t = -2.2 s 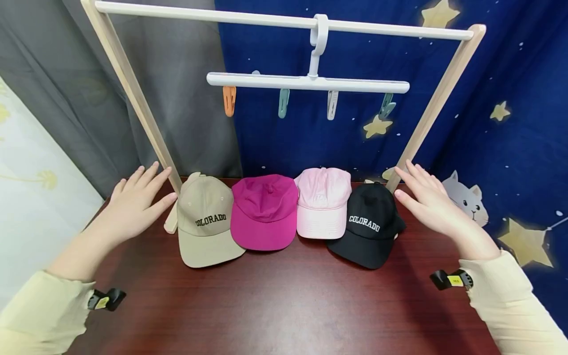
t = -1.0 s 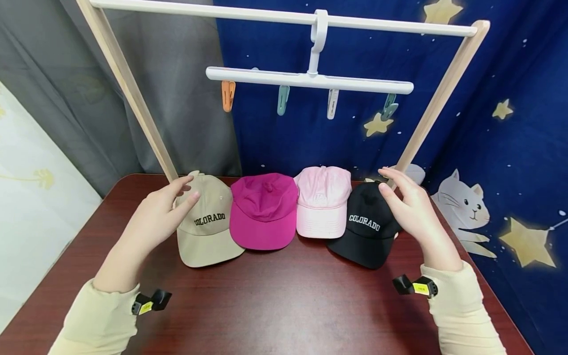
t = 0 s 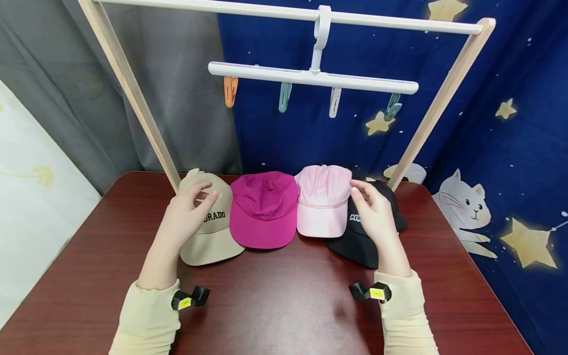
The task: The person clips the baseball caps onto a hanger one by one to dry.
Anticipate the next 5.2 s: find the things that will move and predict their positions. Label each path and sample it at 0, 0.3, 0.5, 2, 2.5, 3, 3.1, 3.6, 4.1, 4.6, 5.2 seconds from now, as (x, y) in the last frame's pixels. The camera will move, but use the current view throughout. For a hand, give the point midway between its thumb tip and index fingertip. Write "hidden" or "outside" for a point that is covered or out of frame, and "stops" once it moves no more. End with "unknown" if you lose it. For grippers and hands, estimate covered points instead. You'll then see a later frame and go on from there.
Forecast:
left hand: (208, 187) (212, 190) (215, 192) (229, 198) (229, 201) stops
right hand: (348, 184) (341, 186) (332, 189) (297, 204) (291, 205) (290, 207) (290, 206) (290, 207) (289, 207) (287, 210) (293, 211)

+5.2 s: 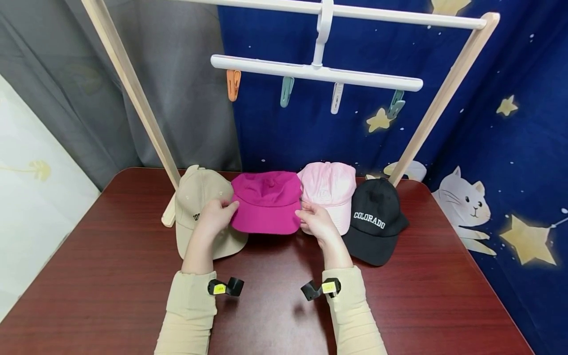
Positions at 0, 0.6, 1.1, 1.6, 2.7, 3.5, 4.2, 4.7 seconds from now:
magenta baseball cap: (267, 202) (268, 201) (268, 201) (269, 200) (274, 195) (276, 189) (281, 182) (283, 177)
left hand: (229, 207) (231, 208) (230, 203) (230, 200) (234, 192) (237, 185) (242, 177) (242, 173)
right hand: (294, 208) (291, 208) (293, 205) (294, 201) (301, 197) (304, 190) (308, 185) (310, 181)

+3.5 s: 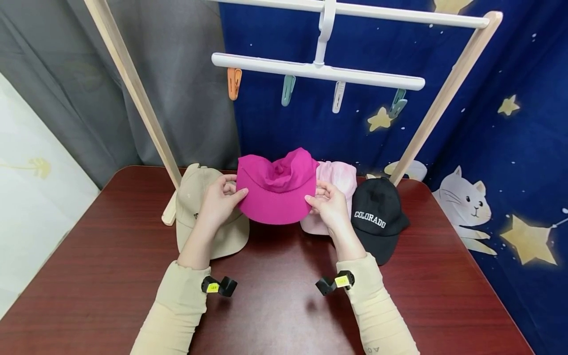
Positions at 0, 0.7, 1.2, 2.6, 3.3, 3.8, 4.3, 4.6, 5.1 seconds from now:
magenta baseball cap: (277, 188) (282, 181) (284, 176) (287, 165) (286, 162) (282, 157) stops
left hand: (238, 183) (243, 176) (242, 172) (246, 165) (245, 161) (242, 158) stops
right hand: (304, 189) (309, 184) (311, 180) (315, 168) (317, 161) (319, 151) (314, 124) (307, 111) (298, 97)

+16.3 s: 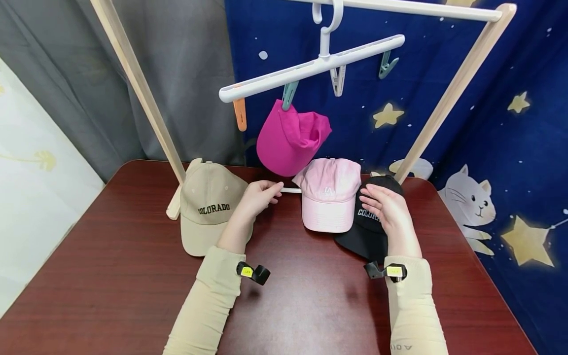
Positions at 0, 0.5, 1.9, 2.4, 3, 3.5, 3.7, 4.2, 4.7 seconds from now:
left hand: (276, 186) (282, 191) (293, 201) (296, 203) (298, 205) stops
right hand: (363, 186) (360, 193) (353, 201) (348, 202) (345, 202) stops

